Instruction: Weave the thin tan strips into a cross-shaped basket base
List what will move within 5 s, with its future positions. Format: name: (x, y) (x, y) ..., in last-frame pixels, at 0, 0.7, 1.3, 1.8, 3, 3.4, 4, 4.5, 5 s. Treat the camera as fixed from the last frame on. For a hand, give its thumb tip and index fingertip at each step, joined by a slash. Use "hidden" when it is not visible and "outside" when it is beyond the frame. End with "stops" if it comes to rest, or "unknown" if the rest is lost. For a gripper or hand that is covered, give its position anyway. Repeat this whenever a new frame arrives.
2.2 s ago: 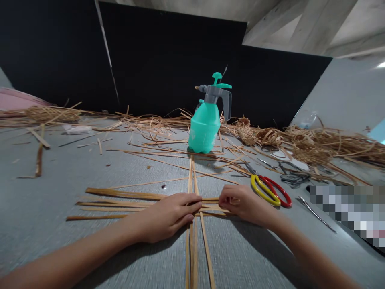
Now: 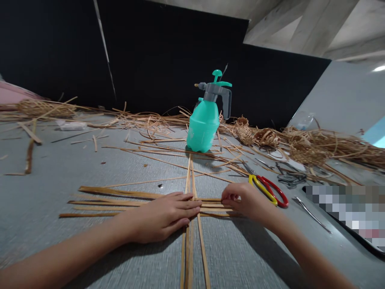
scissors with red and yellow handles: (262, 185) (262, 185) (262, 185) (262, 185) (262, 185) (262, 185) (262, 185) (263, 183) (242, 208)
left hand: (191, 223)/(209, 211) (191, 214)/(206, 213) (193, 215)/(202, 213) (191, 214)/(201, 214) (188, 215)/(203, 214) (188, 217)/(203, 216) (194, 233)/(209, 211) (191, 226)/(210, 211) (192, 229)/(209, 211)
right hand: (224, 201)/(223, 205) (205, 214)/(204, 214) (201, 212)/(202, 214) (213, 211)/(208, 217) (231, 212)/(228, 220) (203, 214)/(198, 186) (216, 202)/(210, 186) (264, 189)/(267, 175) (245, 219)/(233, 202)

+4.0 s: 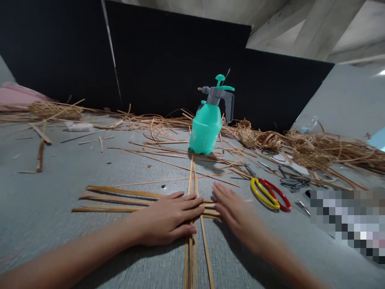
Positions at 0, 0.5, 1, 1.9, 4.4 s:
scissors with red and yellow handles: (265, 189) (266, 185) (245, 210) (240, 221) (238, 205)
left hand: (197, 233)/(212, 212) (195, 225)/(213, 212) (196, 229)/(212, 212) (199, 228)/(214, 218) unknown
right hand: (219, 203)/(213, 188) (267, 192)/(271, 178) (248, 221)/(236, 204) (229, 200)/(222, 184) (203, 219)/(196, 222)

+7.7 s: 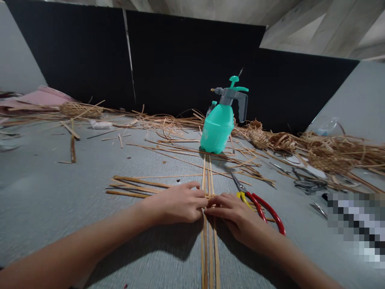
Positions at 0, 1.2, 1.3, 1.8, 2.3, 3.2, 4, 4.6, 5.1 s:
single thin tan strip: (195, 165) (188, 164) (189, 163) (214, 147) (223, 137) (199, 172) (196, 185) (211, 182) (210, 185)
left hand: (202, 211)/(195, 214) (197, 197)/(192, 199) (195, 195)/(188, 198) (188, 180)/(189, 184) (183, 188)/(180, 191) (180, 191)/(177, 198) (184, 193)/(182, 199) (186, 193)/(185, 197) (187, 193)/(188, 197)
right hand: (219, 212)/(202, 217) (216, 172)/(216, 174) (213, 170)/(215, 173) (224, 140)/(224, 142) (211, 155)/(213, 157) (200, 187)/(200, 185) (203, 193)/(198, 197) (213, 193)/(212, 195) (210, 193)/(209, 195)

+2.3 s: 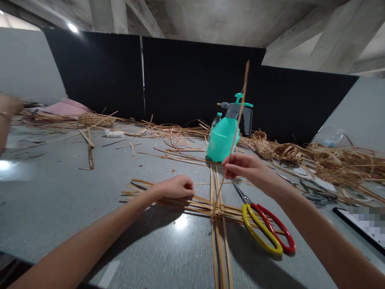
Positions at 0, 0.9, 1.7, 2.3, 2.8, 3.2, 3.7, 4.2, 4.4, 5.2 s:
single thin tan strip: (232, 149) (209, 180) (206, 193) (220, 190) (219, 193) (215, 189) (202, 188) (201, 187) (201, 188) (199, 201)
left hand: (194, 195)/(191, 199) (191, 199)/(189, 205) (195, 201)/(193, 206) (197, 201)/(196, 205) (198, 201)/(198, 204) (198, 200)/(197, 202) (195, 200)/(201, 201) (201, 208)/(197, 208) (199, 205)/(193, 206) (199, 202)/(196, 201)
right hand: (222, 166)/(223, 167) (210, 196)/(210, 193) (213, 201)/(208, 205) (223, 202)/(222, 204) (220, 202)/(219, 204) (211, 198)/(212, 195) (213, 207)/(207, 204) (207, 201)/(203, 199) (205, 200)/(204, 200) (210, 209)/(208, 217)

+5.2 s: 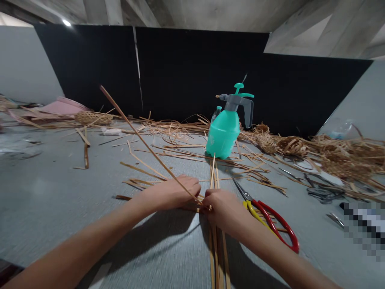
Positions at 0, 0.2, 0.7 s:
single thin tan strip: (196, 199) (163, 197) (164, 182)
left hand: (195, 200)/(192, 200) (202, 208)/(194, 201) (192, 206)/(190, 204)
right hand: (208, 208)/(205, 215) (207, 206)/(202, 209) (201, 203)/(193, 203)

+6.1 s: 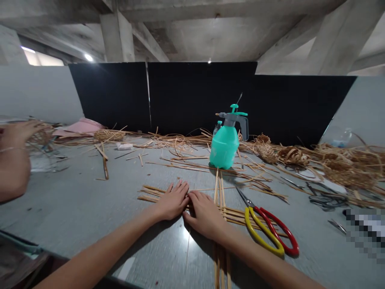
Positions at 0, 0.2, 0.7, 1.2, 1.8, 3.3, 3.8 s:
single thin tan strip: (189, 234) (189, 234) (192, 221) (191, 224) (199, 233) (205, 230) (206, 229)
left hand: (190, 197)/(191, 188) (191, 199)/(190, 187) (189, 207)/(189, 209) (193, 206)/(200, 200) unknown
right hand: (186, 212)/(185, 198) (190, 208)/(188, 203) (195, 205)/(193, 203) (194, 208)/(192, 199) (200, 209)/(198, 202) (206, 209)/(202, 212) (204, 184)/(207, 184)

